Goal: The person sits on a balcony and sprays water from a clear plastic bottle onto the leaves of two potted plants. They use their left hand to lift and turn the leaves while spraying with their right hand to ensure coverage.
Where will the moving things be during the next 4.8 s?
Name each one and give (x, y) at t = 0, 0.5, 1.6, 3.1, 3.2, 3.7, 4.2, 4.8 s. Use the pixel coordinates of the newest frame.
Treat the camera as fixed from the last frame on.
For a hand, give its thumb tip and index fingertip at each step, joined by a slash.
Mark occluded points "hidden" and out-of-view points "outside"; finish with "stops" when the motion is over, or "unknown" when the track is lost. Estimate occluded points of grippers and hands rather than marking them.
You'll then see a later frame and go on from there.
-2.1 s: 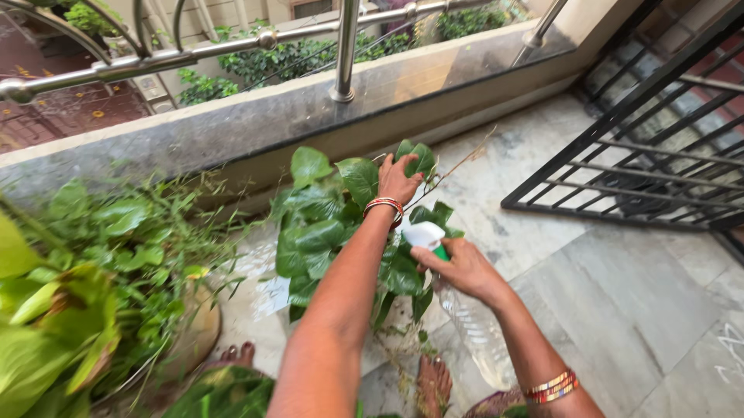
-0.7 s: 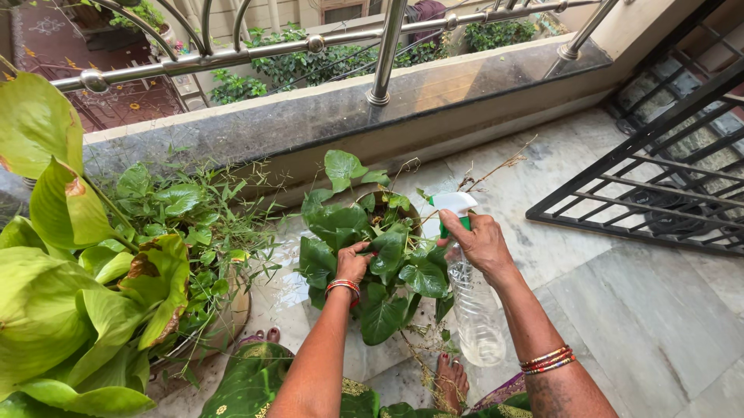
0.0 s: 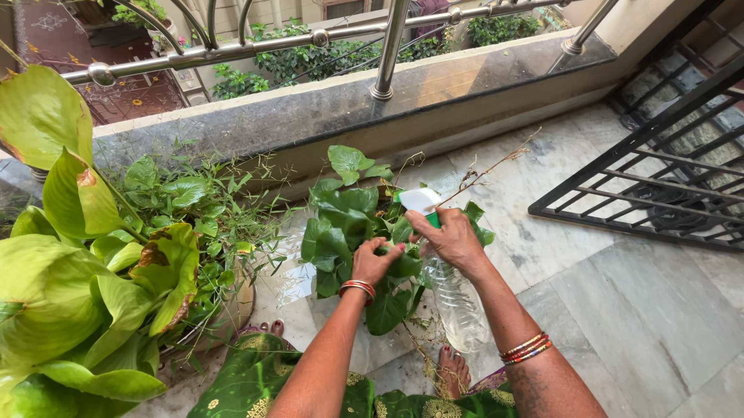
clear plastic spray bottle with white and green trigger: (450, 279) (486, 286) (471, 285) (456, 281) (455, 283) (427, 282) (441, 311) (456, 340)
left hand: (398, 250)/(384, 243) (396, 262)/(418, 233) (407, 271)/(415, 268) (379, 271)/(383, 226) (385, 271)/(386, 228) (418, 251)/(416, 242) (464, 317)/(435, 263) (333, 242)/(335, 247)
right hand: (410, 215)/(415, 217) (454, 214)/(453, 222) (429, 223)/(433, 228) (428, 208)/(431, 221) (426, 210)/(429, 224) (450, 204)/(427, 211) (466, 238)/(441, 234) (452, 254)/(439, 261)

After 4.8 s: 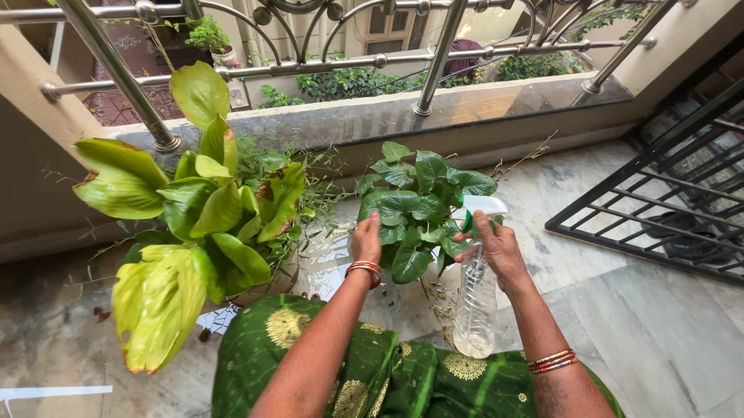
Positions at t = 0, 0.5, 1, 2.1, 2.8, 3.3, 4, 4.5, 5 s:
clear plastic spray bottle with white and green trigger: (477, 284) (481, 279) (483, 279) (467, 270) (470, 268) (474, 272) (475, 271) (476, 272) (471, 264)
left hand: (375, 219)/(374, 225) (377, 241)/(387, 261) (404, 240)/(408, 252) (379, 229)/(371, 238) (393, 203)/(396, 210) (413, 214)/(419, 216) (346, 251)/(349, 251) (375, 236)/(390, 235) (385, 202)/(401, 206)
right hand: (479, 213)/(467, 226) (466, 212)/(458, 224) (466, 214)/(460, 229) (443, 210)/(443, 219) (452, 206)/(449, 216) (451, 206)/(448, 221) (454, 206)/(450, 221) (456, 206)/(451, 222) (446, 199)/(446, 218)

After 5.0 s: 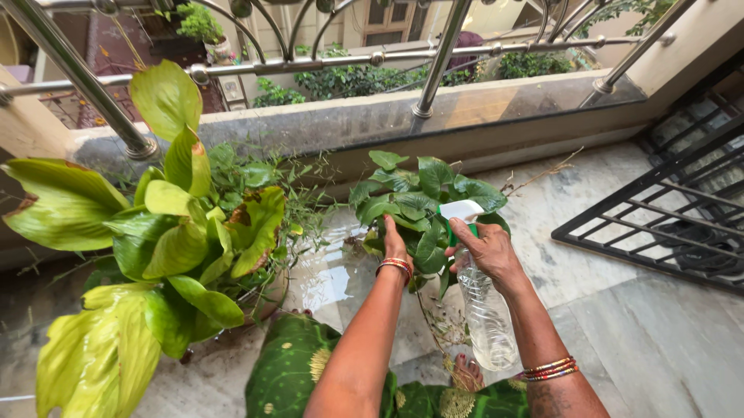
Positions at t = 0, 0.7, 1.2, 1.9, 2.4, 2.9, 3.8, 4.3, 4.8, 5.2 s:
clear plastic spray bottle with white and green trigger: (481, 295) (504, 293) (498, 288) (489, 281) (496, 288) (498, 283) (510, 289) (509, 299) (511, 291) (508, 290)
left hand: (384, 214)/(401, 217) (405, 201)/(415, 211) (405, 203)/(421, 211) (418, 206)/(431, 216) (415, 206)/(420, 220) (409, 206)/(409, 220) (400, 224)/(373, 242) (389, 267)/(404, 268) (408, 254)/(427, 255) (417, 252)/(442, 251)
right hand: (453, 221)/(452, 240) (480, 215)/(476, 234) (478, 218)/(468, 226) (474, 206)/(468, 217) (471, 210)/(464, 224) (480, 208)/(472, 222) (487, 217)/(483, 230) (481, 224)/(477, 236) (484, 220)/(478, 233) (480, 219)/(474, 230)

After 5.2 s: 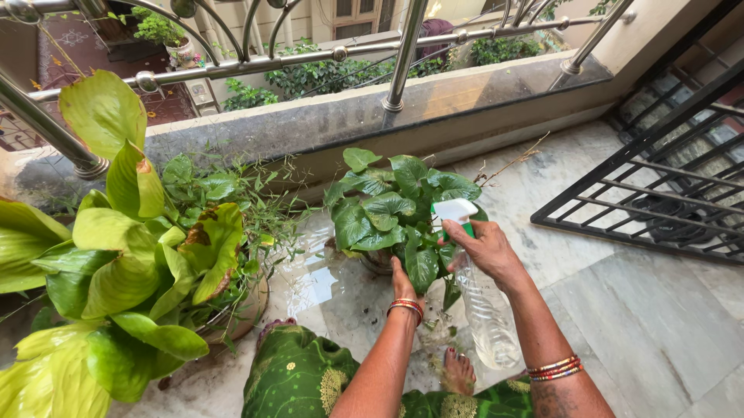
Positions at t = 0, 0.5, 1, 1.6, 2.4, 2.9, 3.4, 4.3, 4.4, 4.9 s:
clear plastic spray bottle with white and green trigger: (481, 293) (471, 288) (458, 286) (463, 284) (484, 296) (452, 286) (472, 289) (492, 303) stops
left hand: (392, 257)/(418, 252) (378, 237)/(407, 225) (374, 230)/(399, 221) (377, 235)/(399, 224) (368, 244)/(400, 238) (370, 259)/(395, 252) (339, 255)/(334, 256) (394, 275)/(381, 234) (384, 277)/(371, 237) (392, 271)/(374, 241)
right hand: (448, 223)/(444, 234) (442, 215)/(444, 236) (428, 216)/(426, 230) (440, 213)/(440, 224) (451, 225)/(449, 238) (415, 219)/(419, 227) (443, 214)/(440, 225) (463, 227)/(458, 239) stops

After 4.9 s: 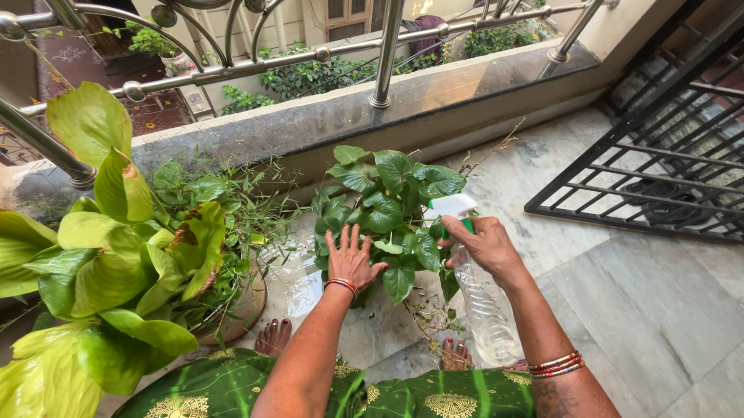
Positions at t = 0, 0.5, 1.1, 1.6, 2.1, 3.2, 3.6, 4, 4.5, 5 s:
clear plastic spray bottle with white and green trigger: (480, 290) (506, 288) (512, 289) (490, 292) (473, 284) (470, 288) (486, 287) (486, 296) (492, 297) (480, 284)
left hand: (386, 263)/(368, 236) (467, 287)/(468, 264) (471, 257)/(467, 224) (437, 258)/(428, 220) (411, 265)/(400, 229) (405, 271)/(395, 240) (441, 322)/(443, 316) (425, 271)/(433, 266) (418, 234)/(434, 222) (389, 238)/(404, 216)
right hand: (447, 218)/(445, 229) (474, 222)/(472, 223) (481, 223)/(485, 238) (454, 224)/(455, 232) (438, 219)/(435, 228) (427, 228)/(430, 231) (455, 229)/(449, 231) (454, 237)/(454, 245) (462, 237)/(462, 244) (455, 216)/(452, 228)

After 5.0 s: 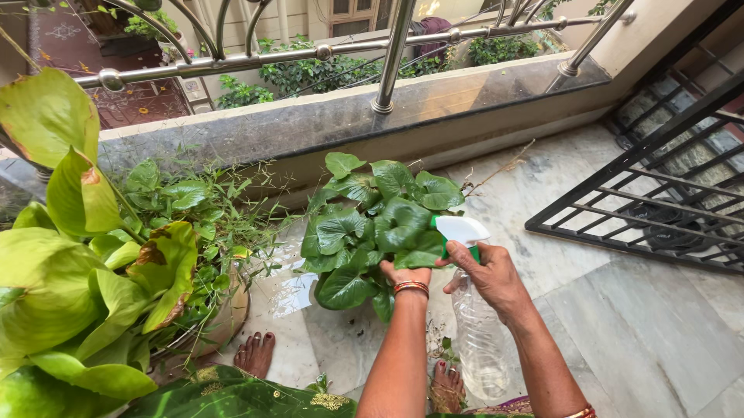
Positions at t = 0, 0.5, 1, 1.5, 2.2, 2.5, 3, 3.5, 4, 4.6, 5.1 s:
clear plastic spray bottle with white and green trigger: (477, 320) (474, 322) (461, 317) (443, 313) (468, 336) (466, 323) (447, 313) (435, 296) (422, 294) (459, 300) (442, 298)
left hand: (379, 252)/(397, 230) (356, 258)/(374, 235) (353, 264)/(371, 243) (353, 269)/(375, 249) (404, 261)/(409, 266) (379, 246)/(375, 229) (386, 272)/(377, 228) (384, 284)/(367, 245) (396, 282)/(385, 238) (364, 199)/(331, 179) (355, 175)/(340, 183)
right hand: (453, 244)/(448, 253) (441, 248)/(439, 258) (430, 244)/(425, 249) (415, 238)/(409, 244) (419, 267)/(421, 266) (432, 247)/(431, 252) (402, 239)/(410, 244) (399, 221)/(405, 229) (376, 225)/(388, 228) (423, 216)/(429, 238) (412, 223)/(411, 241)

